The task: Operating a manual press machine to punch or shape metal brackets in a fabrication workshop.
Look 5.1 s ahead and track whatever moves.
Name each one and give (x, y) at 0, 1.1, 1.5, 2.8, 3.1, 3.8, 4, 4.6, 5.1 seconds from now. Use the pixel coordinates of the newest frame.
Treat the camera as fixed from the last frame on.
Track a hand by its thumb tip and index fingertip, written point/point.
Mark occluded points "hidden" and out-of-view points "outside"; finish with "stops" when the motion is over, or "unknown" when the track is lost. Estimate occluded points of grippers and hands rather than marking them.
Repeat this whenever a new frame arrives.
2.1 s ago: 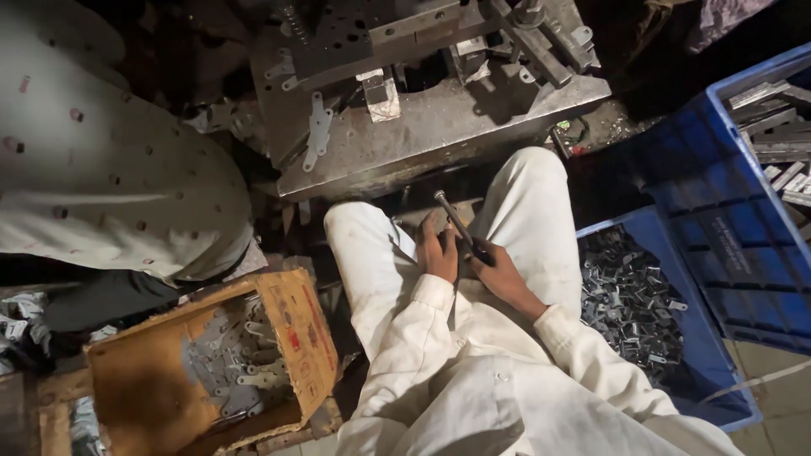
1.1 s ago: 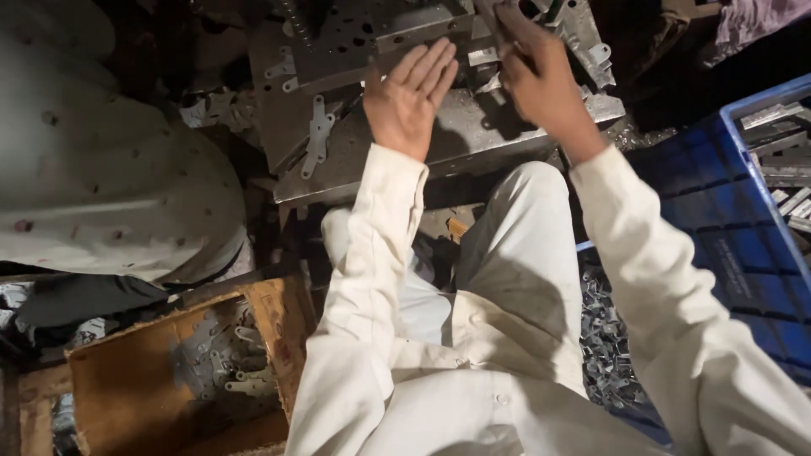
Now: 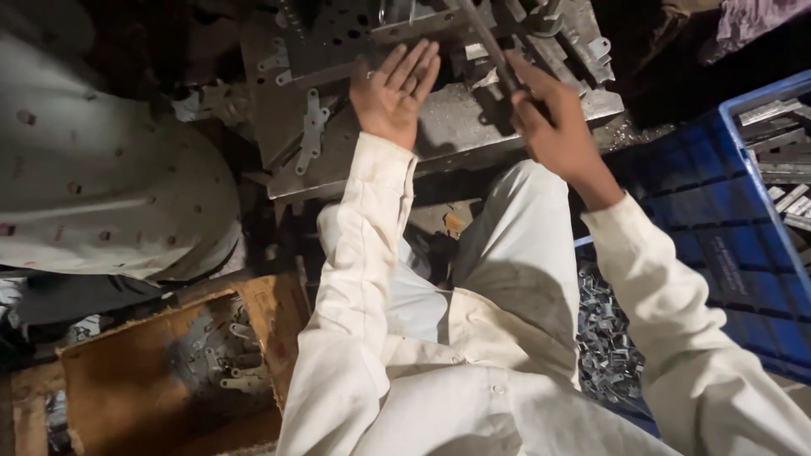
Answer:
steel rod with bolt head: (489, 46) (473, 291) hidden (437, 266) (445, 275) (447, 273) (447, 274) (444, 269) (445, 267)
bent metal bracket: (397, 10) (503, 155) (561, 173) hidden hidden hidden hidden hidden hidden
small metal bracket piece: (313, 115) (313, 115) (313, 115) (313, 115) (313, 115) (321, 123) (325, 128) hidden hidden
left hand: (354, 60)/(403, 50) (478, 128)/(503, 131) (540, 143)/(569, 154) (589, 243)/(580, 209) (335, 143)/(314, 129) (305, 132)/(300, 124) (309, 140)/(307, 136) (387, 43)/(390, 31) (404, 18)/(397, 3)
right hand: (519, 97)/(507, 58) (475, 303)/(462, 285) (474, 311)/(471, 286) (467, 313)/(464, 295) (461, 306)/(451, 287) (465, 304)/(456, 281) (464, 305)/(454, 284) (463, 299)/(455, 281) (460, 296)/(456, 274)

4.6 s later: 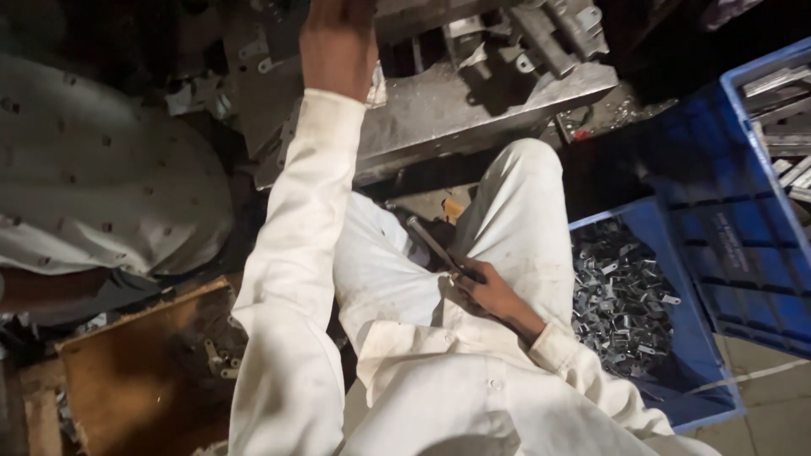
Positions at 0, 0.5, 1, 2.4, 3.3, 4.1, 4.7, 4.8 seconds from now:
steel rod with bolt head: (437, 248) (438, 246) (436, 246) (441, 255) outside (468, 10) (480, 263) (477, 263)
small metal bracket piece: hidden hidden hidden hidden outside outside (497, 119) (582, 153)
left hand: (364, 12)/outside outside (401, 40)/(365, 5) (424, 233)/(404, 211) (338, 24)/(405, 3) (339, 31)/(405, 14) (481, 107)/(497, 105) (566, 148)/(590, 149)
right hand: (456, 278)/(448, 261) (453, 275)/(449, 253) (451, 277)/(446, 254) (455, 285)/(457, 263) (477, 5)/outside (514, 59)/(493, 19) (477, 272)/(473, 248) (463, 285)/(468, 261)

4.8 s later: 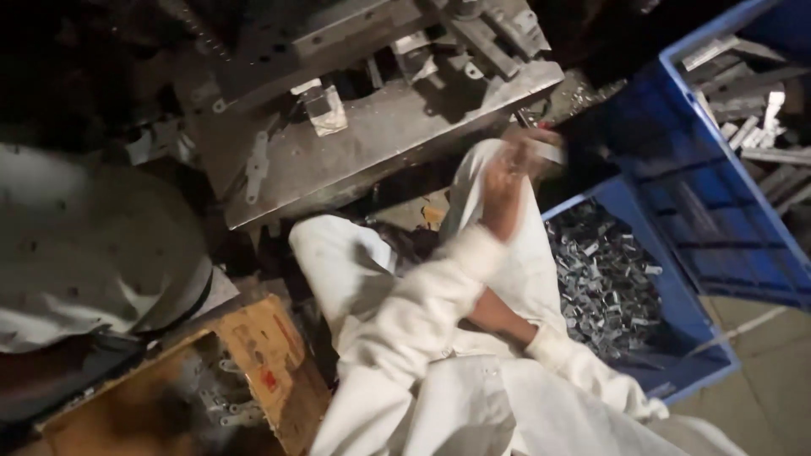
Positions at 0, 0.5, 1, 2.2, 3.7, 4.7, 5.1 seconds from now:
steel rod with bolt head: (457, 268) (445, 271) (414, 266) (414, 257) (414, 257) (445, 280) (426, 265)
small metal bracket piece: (256, 167) (256, 167) (263, 152) hidden hidden hidden hidden
left hand: (526, 147)/(549, 145) (455, 170)/(447, 165) (275, 168)/(250, 162) (318, 26)/outside (364, 26)/outside (428, 261)/(414, 244) (400, 250)/(390, 236)
right hand: (446, 292)/(448, 268) (443, 289)/(436, 282) (437, 292)/(427, 273) (438, 288)/(428, 267) (436, 286)/(426, 263) (444, 291)/(438, 268) (438, 294)/(437, 271)

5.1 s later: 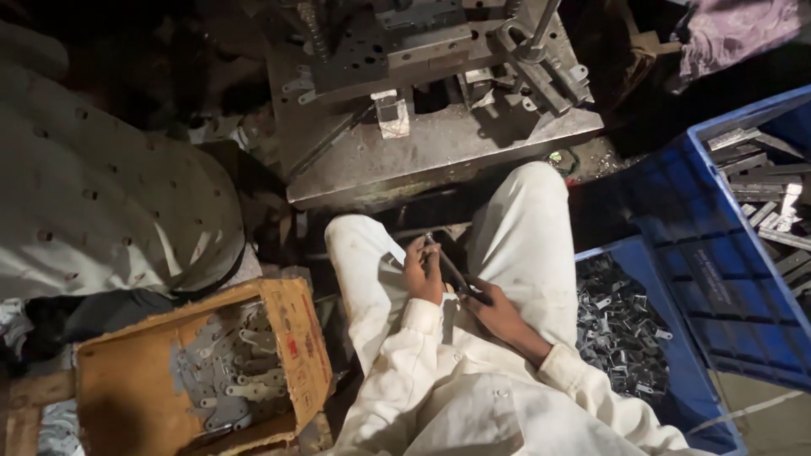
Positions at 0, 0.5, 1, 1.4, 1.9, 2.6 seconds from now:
steel rod with bolt head: (454, 270) (454, 272) (488, 209) (496, 42) (500, 55) (492, 161)
small metal bracket piece: hidden hidden hidden (433, 18) (433, 18) (418, 92)
left hand: (433, 251)/(425, 238) (431, 250)/(422, 235) (410, 212)/(418, 196) (378, 78)/(429, 67) (381, 75)/(431, 68) (381, 85)/(399, 82)
right hand: (462, 298)/(462, 279) (463, 298)/(462, 280) (503, 252)/(499, 231) (508, 73)/(505, 39) (528, 102)/(513, 67) (516, 207)/(508, 181)

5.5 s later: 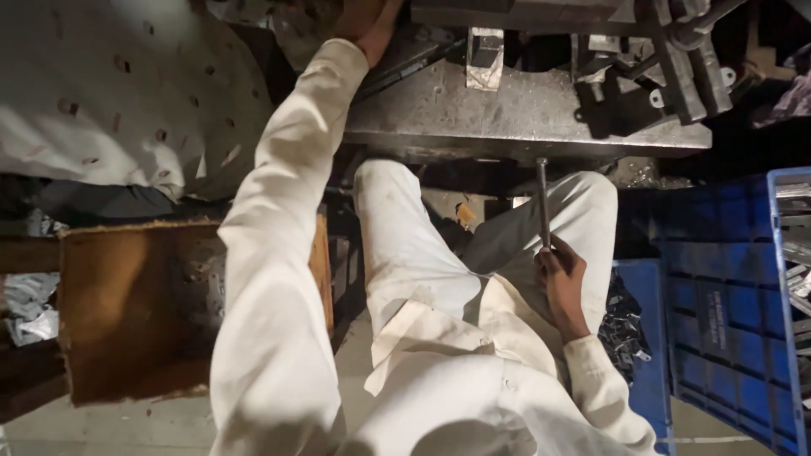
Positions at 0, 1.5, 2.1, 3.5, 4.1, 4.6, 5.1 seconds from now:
steel rod with bolt head: (544, 209) (539, 213) (538, 208) (538, 215) (540, 212) (540, 207) (625, 78)
left hand: outside (373, 84)/(374, 48) (480, 17)/(489, 5) (515, 125)/(503, 90) (487, 216)/(474, 190) (488, 219)/(482, 195) (487, 102)/(521, 86)
right hand: (542, 251)/(543, 234) (540, 253)/(537, 237) (539, 251)/(539, 236) (534, 253)/(536, 234) (534, 256)/(539, 237) (537, 250)/(540, 235) (621, 150)/(616, 131)

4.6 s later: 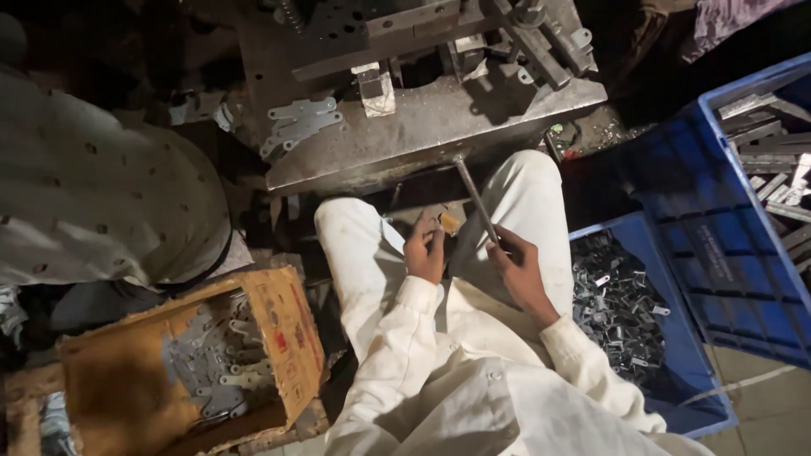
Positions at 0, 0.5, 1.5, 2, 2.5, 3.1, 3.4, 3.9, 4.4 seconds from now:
steel rod with bolt head: (479, 205) (492, 77) outside (474, 62) (467, 115) (702, 231) (731, 218) (470, 227) (462, 233)
small metal bracket piece: hidden hidden outside (431, 22) (447, 100) (663, 264) hidden hidden hidden
left hand: (441, 229)/(430, 209) (378, 132)/(410, 110) (347, 42)/(404, 25) (355, 62)/(401, 47) (428, 88)/(452, 85) (674, 246)/(676, 248) (661, 268)/(649, 235) (320, 125)/(310, 105) (323, 137)/(308, 119)
right hand: (488, 244)/(489, 230) (511, 137)/(505, 122) (475, 26)/outside (508, 109)/(491, 68) (495, 167)/(485, 131) (686, 286)/(695, 254) (706, 278)/(724, 247) (487, 264)/(484, 241) (476, 265)/(474, 242)

